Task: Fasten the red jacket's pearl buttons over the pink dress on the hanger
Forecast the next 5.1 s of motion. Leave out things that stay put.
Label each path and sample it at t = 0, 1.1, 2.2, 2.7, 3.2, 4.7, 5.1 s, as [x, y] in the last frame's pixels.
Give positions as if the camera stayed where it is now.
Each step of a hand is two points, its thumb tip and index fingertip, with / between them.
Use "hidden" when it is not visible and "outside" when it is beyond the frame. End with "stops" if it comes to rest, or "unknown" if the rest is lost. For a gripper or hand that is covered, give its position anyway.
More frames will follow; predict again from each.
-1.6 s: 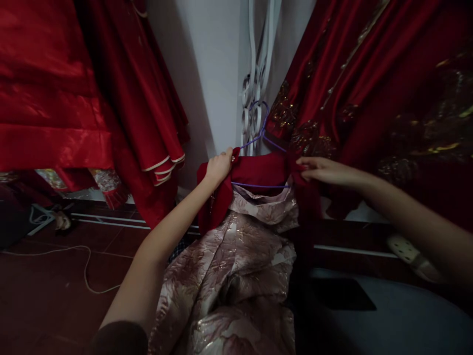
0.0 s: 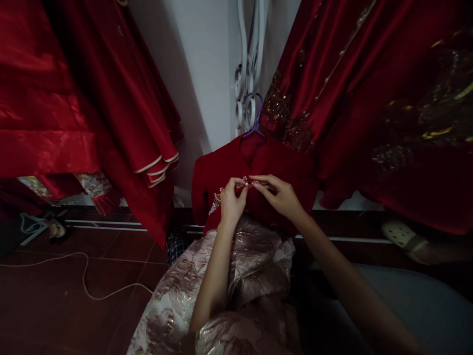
left hand: [248, 187]/[246, 185] [253, 189]/[256, 187] [258, 215]/[258, 195] [248, 200]/[251, 201] [242, 208]/[242, 204] [227, 193]/[226, 187] [225, 193]/[224, 190]
right hand: [258, 187]/[251, 179] [254, 188]/[251, 177] [291, 187]/[292, 195] [271, 200]/[265, 199] [243, 213]/[249, 202] [229, 193]/[233, 188] [230, 190]/[232, 187]

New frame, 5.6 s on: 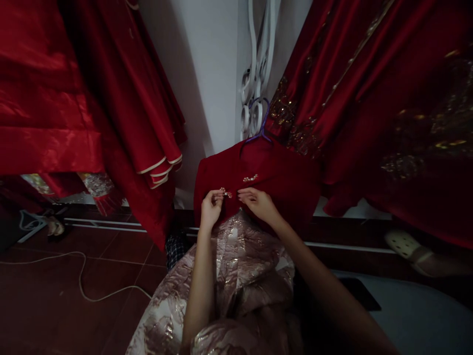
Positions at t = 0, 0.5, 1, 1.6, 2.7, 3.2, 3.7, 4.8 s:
left hand: [223, 198]/[224, 194] [221, 214]/[221, 207] [229, 226]/[225, 218] [243, 215]/[243, 209] [247, 220]/[244, 218] [245, 223]/[239, 216] [249, 223]/[243, 219] [232, 199]/[234, 199]
right hand: [242, 199]/[239, 196] [248, 233]/[246, 219] [256, 217]/[255, 210] [255, 213]/[262, 213] [249, 216]/[250, 213] [255, 230]/[255, 218] [254, 223]/[251, 216] [259, 230]/[255, 222]

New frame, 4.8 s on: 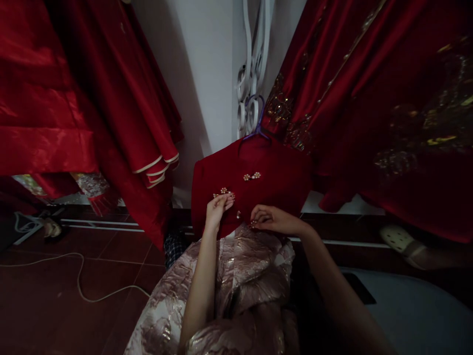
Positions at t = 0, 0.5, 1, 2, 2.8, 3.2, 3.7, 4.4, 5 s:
red jacket with pearl buttons: [251, 183] [251, 183] [252, 184] [253, 185] [255, 185] [254, 185] [253, 185] [253, 170] [216, 201]
pink brocade dress: [225, 287] [225, 287] [225, 287] [225, 287] [225, 287] [225, 287] [225, 287] [225, 287] [239, 263]
left hand: [229, 198]/[230, 197] [229, 198]/[230, 195] [232, 196]/[233, 199] [256, 178]/[259, 179] [256, 177]/[253, 176] [258, 179]/[256, 177] [235, 170]/[237, 156] [198, 165]/[200, 165] [212, 164]/[214, 160]
right hand: [255, 228]/[252, 220] [257, 233]/[253, 223] [259, 234]/[255, 225] [261, 188]/[261, 186] [280, 196]/[279, 194] [277, 199]/[275, 197] [251, 158]/[268, 153] [301, 157]/[301, 167] [306, 161]/[303, 159]

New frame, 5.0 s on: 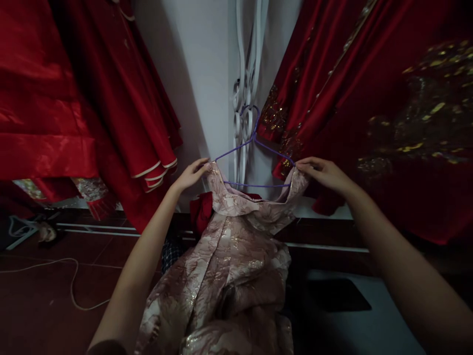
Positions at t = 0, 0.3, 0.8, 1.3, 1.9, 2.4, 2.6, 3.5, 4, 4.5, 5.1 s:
pink brocade dress: [231, 266] [231, 267] [229, 270] [231, 276] [232, 276] [231, 275] [230, 275] [232, 269] [230, 270] [231, 271] [234, 265]
left hand: [209, 170]/[211, 166] [212, 167]/[209, 174] [223, 181]/[220, 185] [251, 208]/[248, 205] [250, 207]/[249, 205] [251, 207]/[249, 205] [251, 208]/[249, 206] [187, 177]/[190, 182] [190, 172]/[193, 179] [197, 168]/[199, 175] [205, 196]/[203, 189]
right hand: [298, 168]/[296, 166] [304, 165]/[301, 161] [297, 201]/[294, 199] [319, 190]/[318, 188] [319, 182]/[316, 182] [323, 186]/[322, 185] [321, 182]/[320, 181] [289, 159]/[286, 157] [289, 159]/[286, 156] [287, 159]/[284, 158] [283, 158]/[282, 161]

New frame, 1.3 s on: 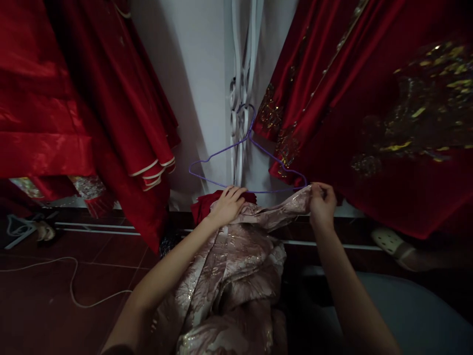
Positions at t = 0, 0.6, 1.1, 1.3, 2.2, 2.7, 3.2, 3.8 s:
pink brocade dress: [228, 271] [228, 271] [227, 270] [227, 270] [228, 264] [226, 265] [227, 266] [230, 261]
left hand: [247, 206]/[245, 203] [247, 205]/[246, 203] [247, 204]/[245, 203] [248, 205]/[246, 203] [185, 176]/[188, 180] [188, 170]/[191, 177] [194, 167]/[197, 173] [203, 194]/[202, 187]
right hand: [314, 187]/[313, 186] [314, 180]/[312, 179] [319, 183]/[318, 183] [316, 180]/[316, 178] [285, 157]/[282, 155] [284, 157]/[282, 154] [283, 157]/[280, 156] [279, 156]/[278, 159]

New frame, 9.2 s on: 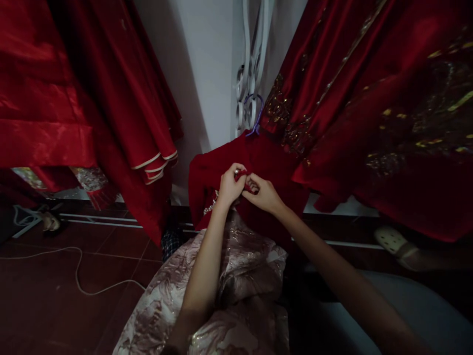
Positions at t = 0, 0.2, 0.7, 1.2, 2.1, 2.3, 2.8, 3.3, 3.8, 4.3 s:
left hand: [240, 174]/[244, 170] [241, 188]/[244, 180] [241, 188]/[239, 184] [242, 190]/[243, 185] [248, 192]/[251, 188] [251, 193]/[253, 189] [241, 208]/[238, 204] [239, 195]/[243, 187] [233, 201]/[230, 201] [231, 205]/[229, 204]
right hand: [246, 193]/[249, 188] [250, 193]/[253, 186] [251, 188]/[250, 180] [253, 187]/[248, 181] [251, 189]/[247, 182] [250, 188]/[250, 180] [249, 215]/[254, 208] [264, 197]/[265, 198] [253, 210]/[257, 209] [236, 217]/[237, 211]

